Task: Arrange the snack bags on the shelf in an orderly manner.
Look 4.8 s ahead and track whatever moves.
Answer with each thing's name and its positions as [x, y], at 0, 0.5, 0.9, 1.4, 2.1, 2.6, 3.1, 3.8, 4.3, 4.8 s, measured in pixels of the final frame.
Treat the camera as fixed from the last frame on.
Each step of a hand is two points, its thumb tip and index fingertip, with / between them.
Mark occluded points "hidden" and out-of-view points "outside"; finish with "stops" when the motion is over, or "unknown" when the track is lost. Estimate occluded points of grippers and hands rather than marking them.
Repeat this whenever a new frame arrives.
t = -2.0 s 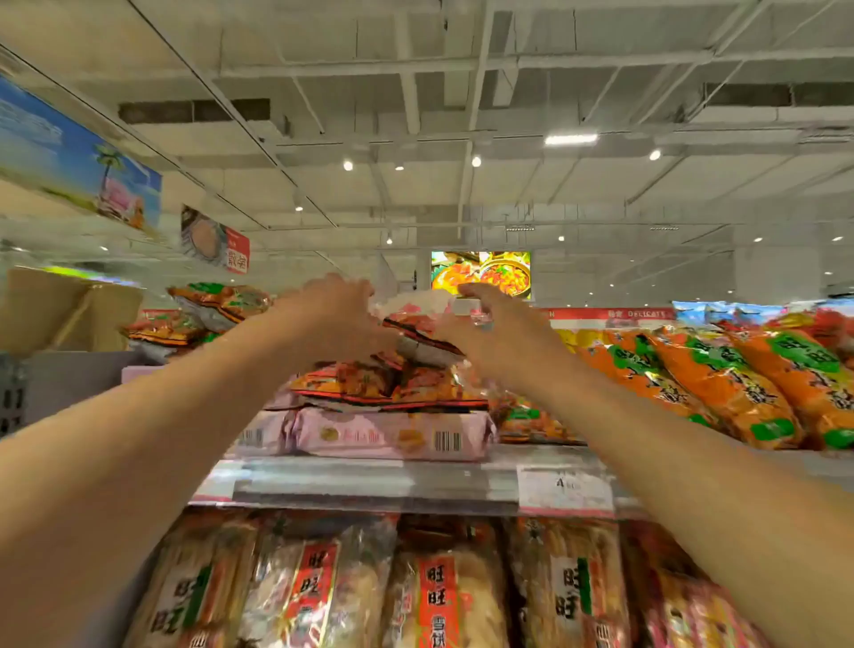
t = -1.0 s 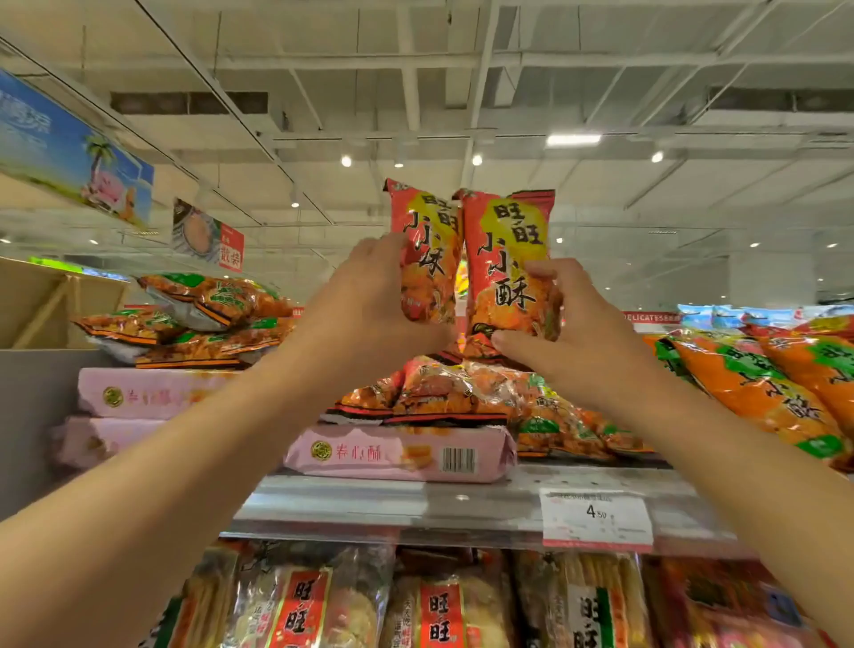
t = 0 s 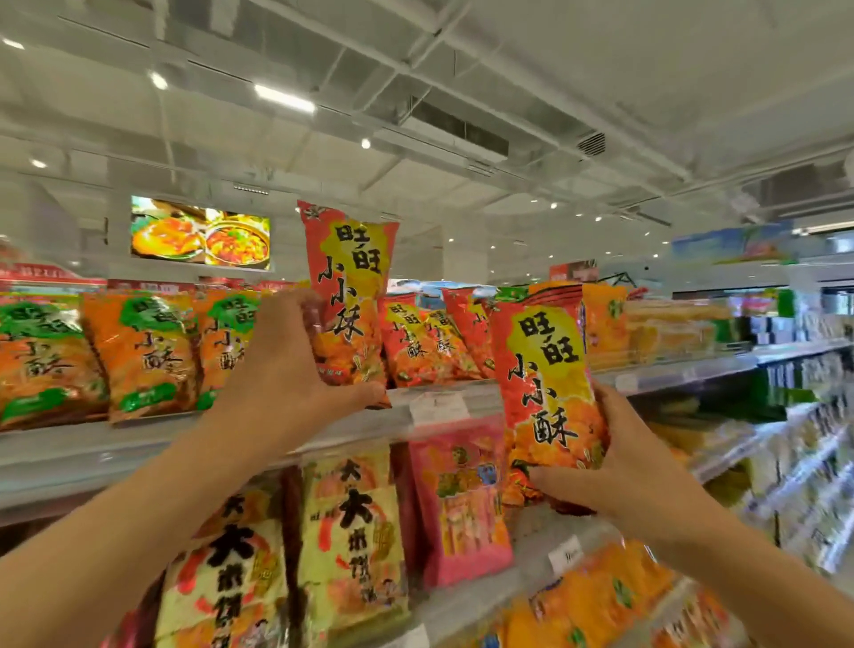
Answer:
red and yellow snack bag: [347, 297] [418, 303] [418, 333] [441, 334] [435, 337] [432, 348] stops
red and yellow snack bag: [547, 394] [495, 303] [463, 330] [473, 332] [469, 331] [470, 342] stops
left hand: [387, 393]/[324, 303] [446, 347]/[402, 301] [443, 354]/[402, 331] [470, 353]/[431, 336] [465, 361]/[427, 342] [227, 417]/[210, 376] unknown
right hand: [523, 480]/[557, 377] [475, 353]/[497, 311] [463, 375]/[467, 337] [474, 359]/[479, 340] [468, 358]/[478, 345] [269, 432]/[239, 374] outside unknown

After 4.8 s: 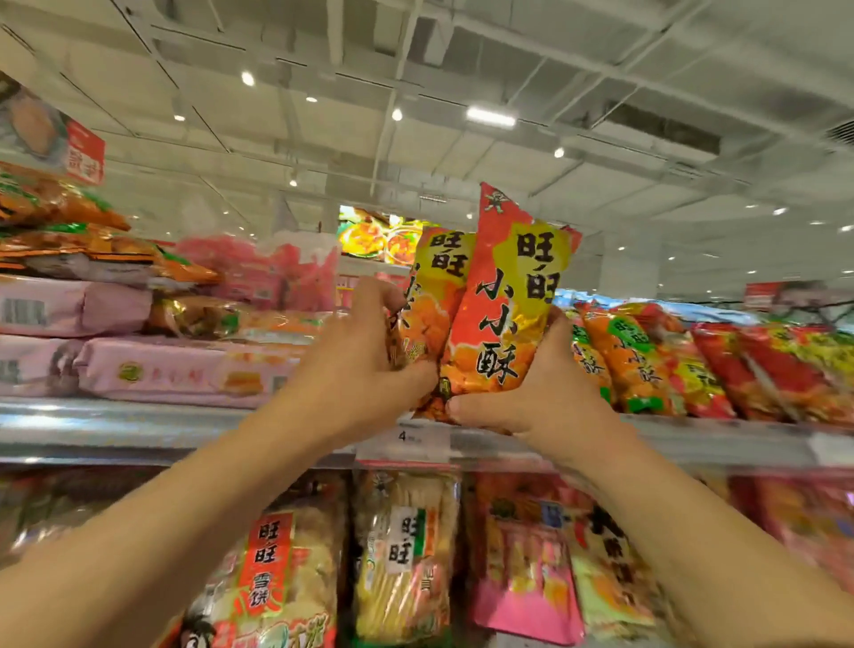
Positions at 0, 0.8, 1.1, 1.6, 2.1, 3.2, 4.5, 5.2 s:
red and yellow snack bag: [434, 307] [834, 375] [836, 350] outside [737, 317] [721, 360] hidden hidden
red and yellow snack bag: [507, 301] outside outside outside [850, 369] [843, 374] hidden hidden
left hand: [437, 367]/[408, 313] outside outside outside [800, 346]/[798, 312] [780, 383]/[753, 373] [428, 574]/[384, 477] [107, 438]/[144, 343]
right hand: [448, 416]/[512, 315] outside outside outside outside outside [574, 496]/[543, 431] [239, 409]/[239, 364]

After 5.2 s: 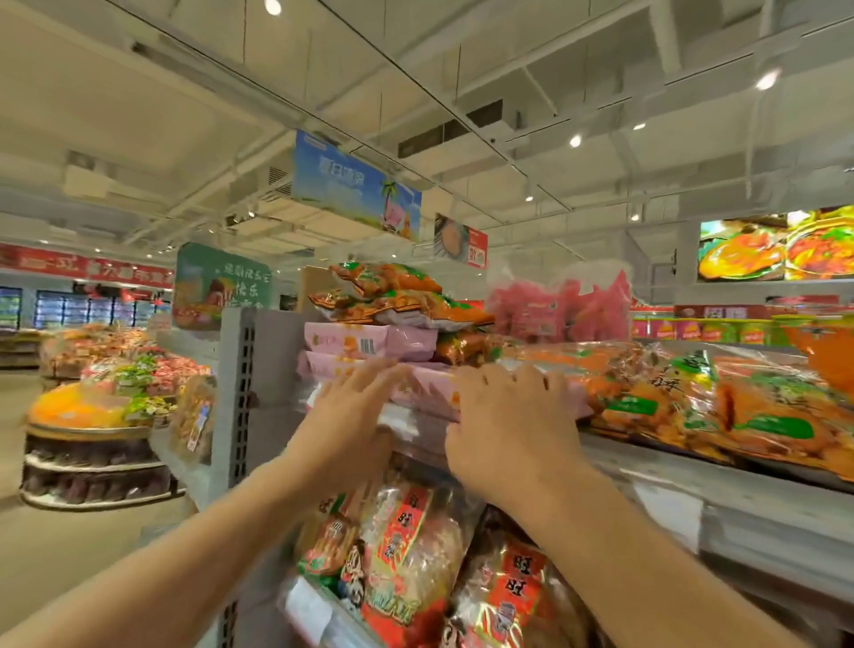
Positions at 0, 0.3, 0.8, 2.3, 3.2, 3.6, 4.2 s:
orange and green snack bag: [387, 279] [387, 279] [376, 270] outside outside outside outside
orange and green snack bag: [434, 311] [434, 311] [404, 307] hidden hidden outside hidden
left hand: [380, 428]/[409, 366] [366, 296]/[365, 264] [382, 296]/[351, 286] outside outside outside outside
right hand: [449, 421]/[460, 384] [426, 384]/[446, 372] [393, 301]/[415, 311] unknown

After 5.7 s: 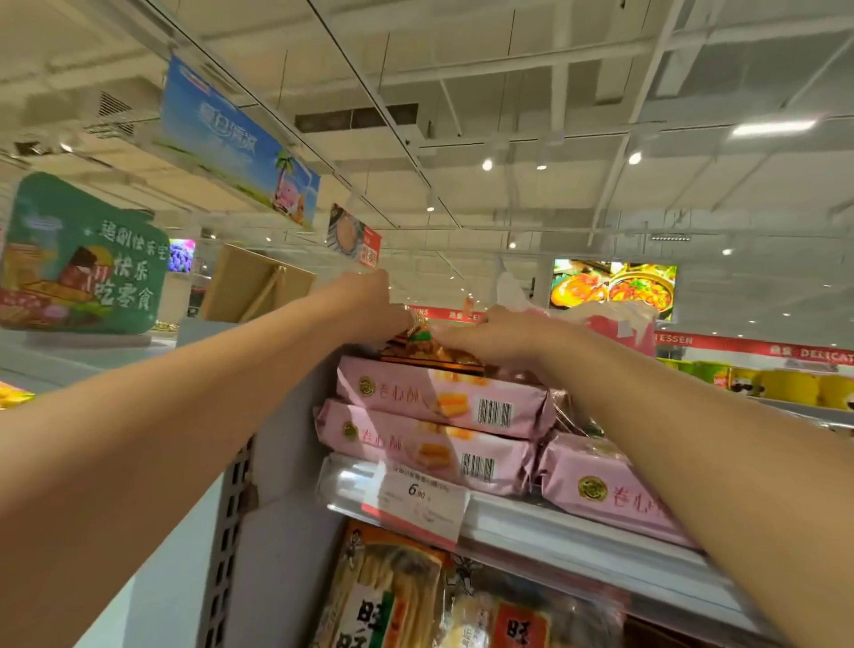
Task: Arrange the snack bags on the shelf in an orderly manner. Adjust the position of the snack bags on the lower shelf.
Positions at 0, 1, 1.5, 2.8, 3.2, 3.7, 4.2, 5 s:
orange and green snack bag: [398, 334] [565, 242] outside outside outside outside stops
orange and green snack bag: [447, 345] [660, 241] outside outside outside outside stops
left hand: [411, 312]/[382, 288] [590, 309]/[538, 255] outside outside outside outside outside outside
right hand: [423, 322]/[473, 324] [604, 324]/[671, 253] outside outside outside outside outside unknown

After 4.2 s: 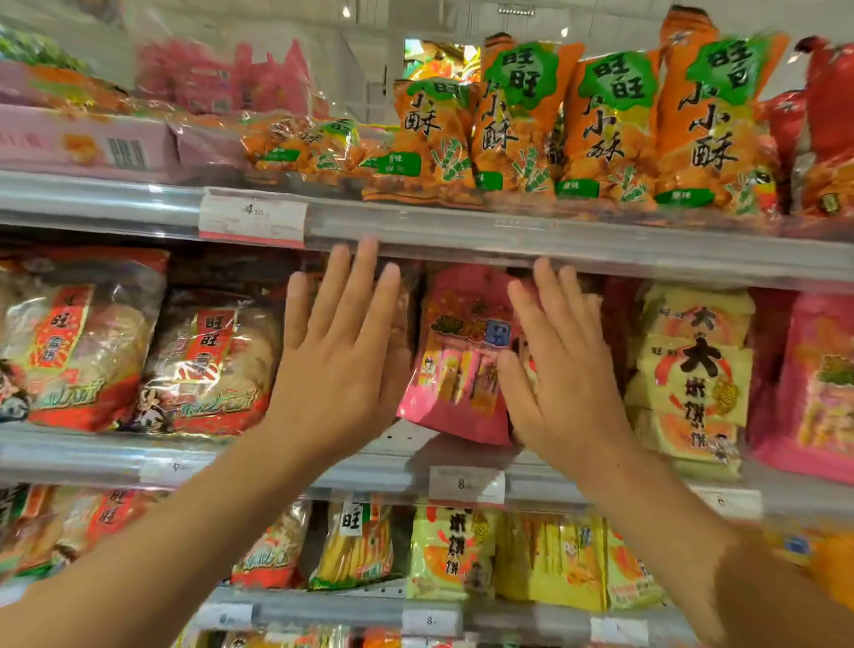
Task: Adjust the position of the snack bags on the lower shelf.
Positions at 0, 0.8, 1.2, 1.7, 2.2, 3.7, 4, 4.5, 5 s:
pink snack stick bag: [464, 354] [464, 354] [464, 354] [464, 354] [476, 350] [289, 336] [297, 339] [427, 354] [689, 391]
pale yellow rice cracker bag: [694, 381] [694, 381] [694, 381] [694, 381] [702, 376] [461, 357] [462, 357] [459, 358] [456, 361]
left hand: [400, 343]/[385, 266] [468, 510]/[450, 450] [505, 457]/[483, 396] [513, 424]/[481, 382] [500, 401]/[425, 347] [302, 388]/[239, 323] [315, 393]/[255, 326] [440, 415]/[392, 334] [650, 440]/[632, 389]
right hand: [506, 345]/[516, 277] [555, 520]/[560, 466] [560, 519]/[561, 461] [706, 424]/[745, 407] [688, 420]/[707, 409] [461, 388]/[502, 380] [463, 387]/[509, 376] [432, 381]/[463, 360] [676, 424]/[697, 401]

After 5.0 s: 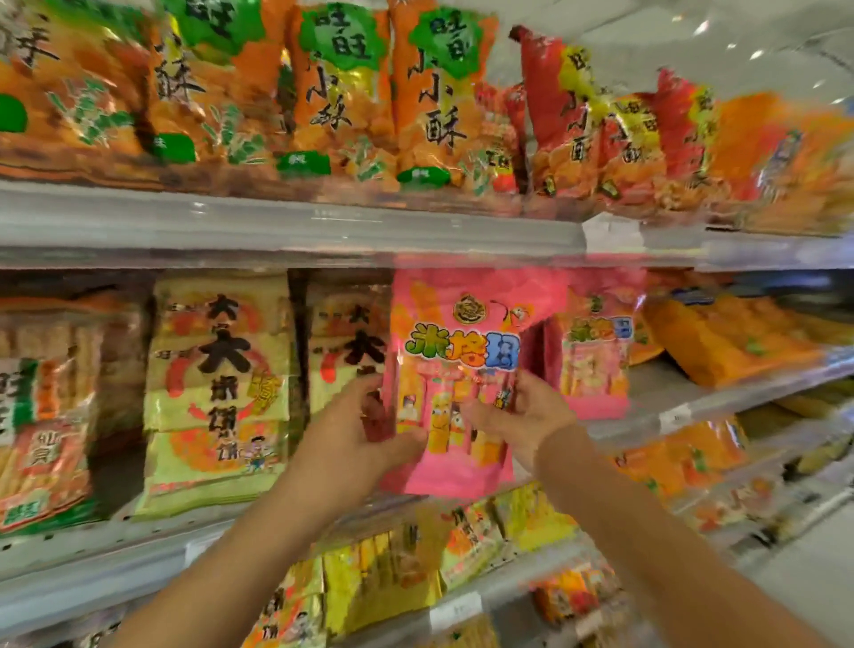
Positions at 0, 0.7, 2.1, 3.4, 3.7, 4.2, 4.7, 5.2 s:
pink snack stick bag: [463, 378] [490, 356] hidden hidden hidden hidden hidden hidden
green-trimmed long rice cracker bag: [40, 414] [40, 414] [40, 414] [40, 414] [40, 414] [44, 407] outside outside
left hand: [431, 439]/[410, 388] [497, 408]/[506, 346] outside outside outside outside outside unknown
right hand: [458, 412]/[473, 385] [492, 393]/[503, 362] [8, 626]/[16, 529] outside outside outside/[91, 422] outside outside

